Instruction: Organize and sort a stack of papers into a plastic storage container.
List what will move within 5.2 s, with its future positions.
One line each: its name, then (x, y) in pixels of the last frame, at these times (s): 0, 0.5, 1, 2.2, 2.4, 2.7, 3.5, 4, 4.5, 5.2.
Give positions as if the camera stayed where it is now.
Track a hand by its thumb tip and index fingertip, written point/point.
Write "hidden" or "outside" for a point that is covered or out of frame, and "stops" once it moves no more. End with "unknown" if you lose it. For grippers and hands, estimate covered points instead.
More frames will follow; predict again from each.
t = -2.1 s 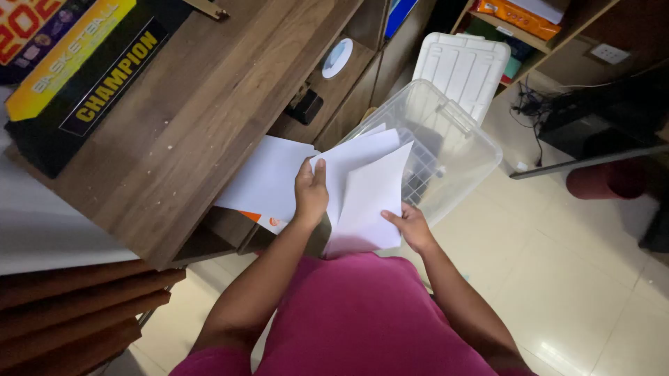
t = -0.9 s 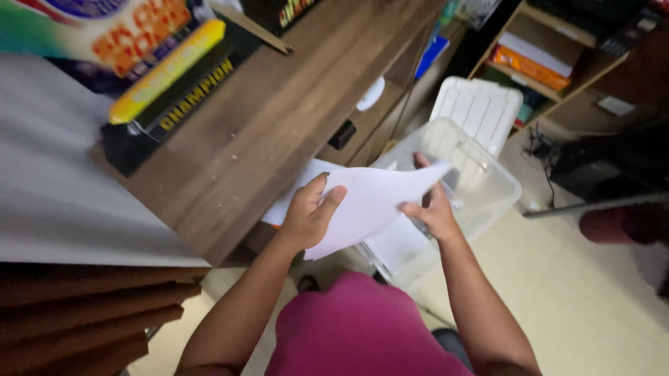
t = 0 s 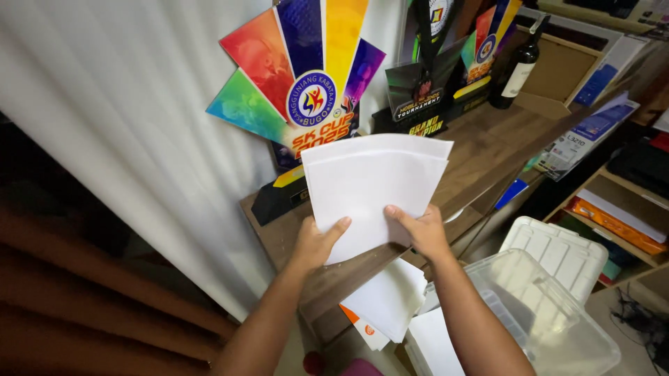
stack of white paper sheets: (373, 193) (399, 203) (505, 311) (448, 335) (448, 350) stops
left hand: (346, 221)/(347, 215) (365, 232)/(366, 230) (464, 329)/(461, 327) outside/(423, 333) outside/(425, 343) (428, 346)/(426, 337) (391, 328)/(383, 299) (392, 329)/(381, 293) (397, 328)/(382, 287) (395, 337)/(383, 289)
right hand: (390, 209)/(391, 204) (413, 234)/(409, 232) (512, 346)/(507, 337) (463, 363)/(478, 355) (463, 370)/(475, 365) outside outside outside outside (469, 370)/(462, 367)

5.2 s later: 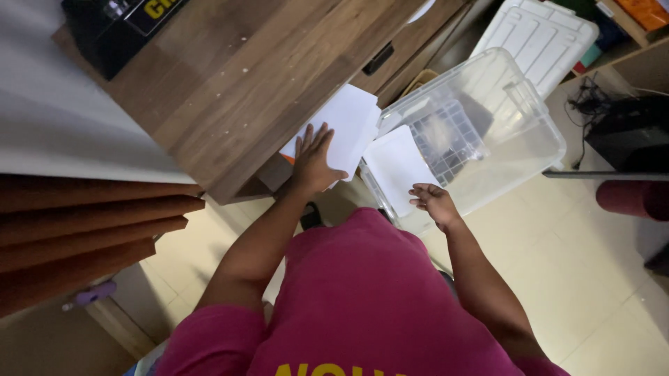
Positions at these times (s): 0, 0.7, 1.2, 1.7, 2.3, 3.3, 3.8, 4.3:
thin bunch of blank white sheets: (337, 127) (334, 131) (341, 158) (376, 191) (379, 199) (483, 151) (413, 143) (407, 134)
left hand: (345, 176)/(329, 128) (334, 167)/(336, 139) (341, 206)/(357, 199) (332, 200)/(329, 196) (378, 179)/(389, 165) (428, 197)/(421, 192) (389, 198)/(359, 187) (393, 197)/(359, 188)
right hand: (419, 189)/(414, 186) (404, 208)/(403, 201) (382, 196)/(372, 192) (403, 226)/(408, 212) (474, 236)/(480, 221) (483, 181)/(480, 176) (424, 154)/(425, 146) (407, 168)/(422, 155)

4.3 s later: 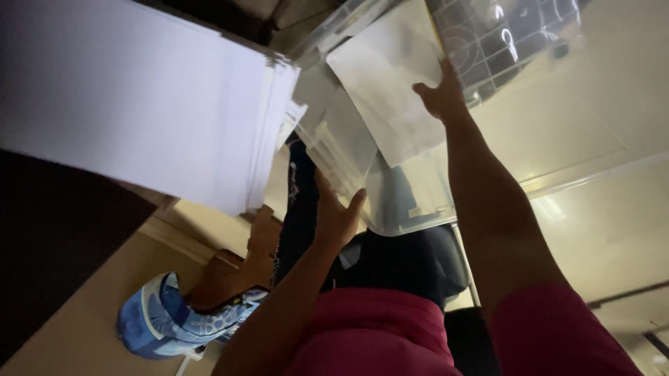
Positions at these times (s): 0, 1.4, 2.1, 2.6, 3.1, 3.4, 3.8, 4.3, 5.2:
thin bunch of blank white sheets: (395, 81) (361, 144) stops
stack of white papers with black letterhead: (141, 99) (212, 136) (220, 243) (244, 228) (248, 217) (264, 210) (287, 252) (329, 289) outside
left hand: (363, 192)/(317, 166) (187, 174)/(163, 135) (206, 294)/(179, 261) (123, 209)/(116, 159) (118, 224)/(116, 182) (191, 240)/(195, 190) (200, 310)/(217, 248) (227, 346)/(251, 271) outside/(310, 341)
right hand: (413, 90)/(446, 59) (358, 255)/(360, 238) (294, 272)/(303, 246) (304, 272)/(308, 248) (318, 247)/(329, 212) (330, 242)/(336, 210) (371, 293)/(373, 242) (449, 325)/(430, 275) (536, 367)/(541, 310)

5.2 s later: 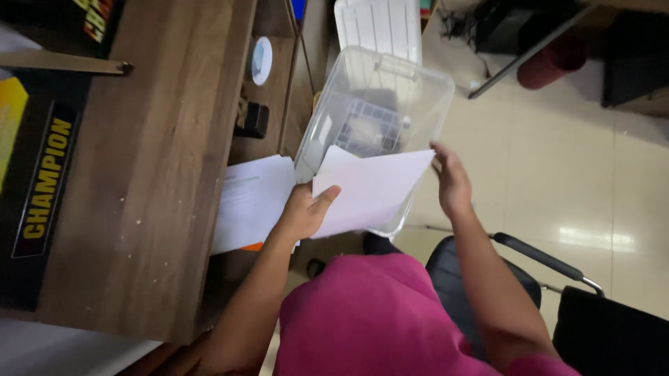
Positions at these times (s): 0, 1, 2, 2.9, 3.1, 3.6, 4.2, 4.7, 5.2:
stack of white papers with black letterhead: (364, 193) (382, 134) (34, 169) (47, 203) (74, 180) (371, 125) (349, 171) (359, 178) (359, 178)
left hand: (336, 190)/(336, 182) (363, 158)/(361, 155) (79, 229)/(75, 204) (73, 244)/(73, 228) (115, 234)/(119, 219) (346, 210)/(350, 211) (363, 210)/(333, 196) (357, 214)/(335, 195) (296, 220)/(249, 214)
right hand: (450, 158)/(435, 147) (414, 146)/(407, 142) (142, 152)/(138, 123) (133, 183)/(131, 165) (188, 170)/(182, 156) (416, 123)/(413, 107) (370, 167)/(365, 162) (367, 177)/(371, 162) (366, 214)/(365, 203)

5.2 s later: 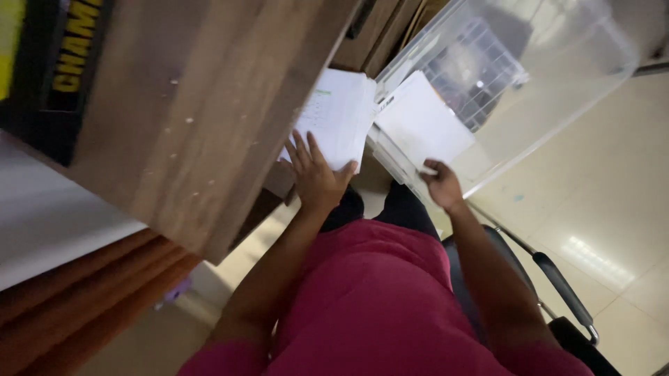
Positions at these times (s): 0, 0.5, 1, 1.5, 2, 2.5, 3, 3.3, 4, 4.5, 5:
white printed papers with green table: (337, 117) (341, 121) (360, 152) (415, 140) (452, 156) (461, 115) (438, 112) (435, 125) stops
thin bunch of blank white sheets: hidden hidden hidden (313, 123) (313, 123) (313, 123) (313, 123) (313, 123) (313, 123) (333, 125) (371, 169)
left hand: (355, 162)/(309, 134) (317, 166)/(306, 130) (355, 204)/(371, 182) (386, 159)/(382, 143) (424, 141)/(425, 136) (428, 190)/(390, 151) (437, 197)/(393, 155) (432, 193)/(395, 153) (348, 176)/(315, 140) (334, 163)/(311, 131) (353, 220)/(374, 206)
right hand: (423, 173)/(426, 161) (412, 185)/(412, 173) (392, 167)/(391, 152) (445, 187)/(451, 159) (480, 154)/(481, 142) (495, 110)/(491, 104) (446, 115)/(466, 89) (445, 132)/(448, 112) (443, 203)/(432, 195) (423, 224)/(416, 217) (413, 210)/(393, 198)

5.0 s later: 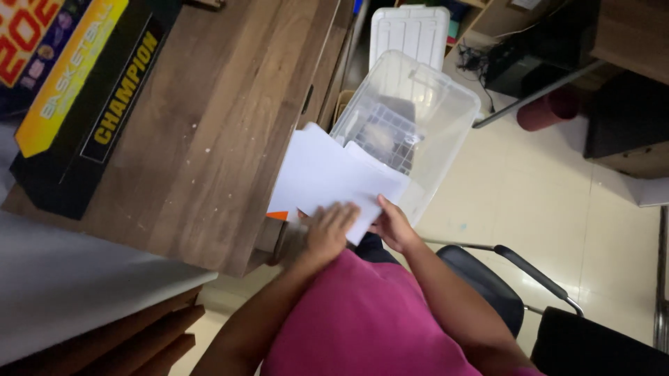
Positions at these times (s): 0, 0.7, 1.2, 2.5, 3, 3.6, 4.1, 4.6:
thin bunch of blank white sheets: (343, 183) (376, 192) (389, 166) (358, 177) stops
left hand: (342, 223)/(354, 204) (356, 197)/(356, 189) (386, 177)/(379, 169) (363, 200)/(352, 198) (344, 212)/(338, 216) (311, 201)/(282, 176) (315, 207)/(286, 178) (314, 205)/(287, 180)
right hand: (380, 197)/(364, 197) (416, 216)/(416, 204) (435, 174)/(441, 163) (377, 173)/(382, 156) (377, 197)/(380, 184) (377, 232)/(378, 212) (367, 222)/(368, 207) (372, 228)/(373, 214)

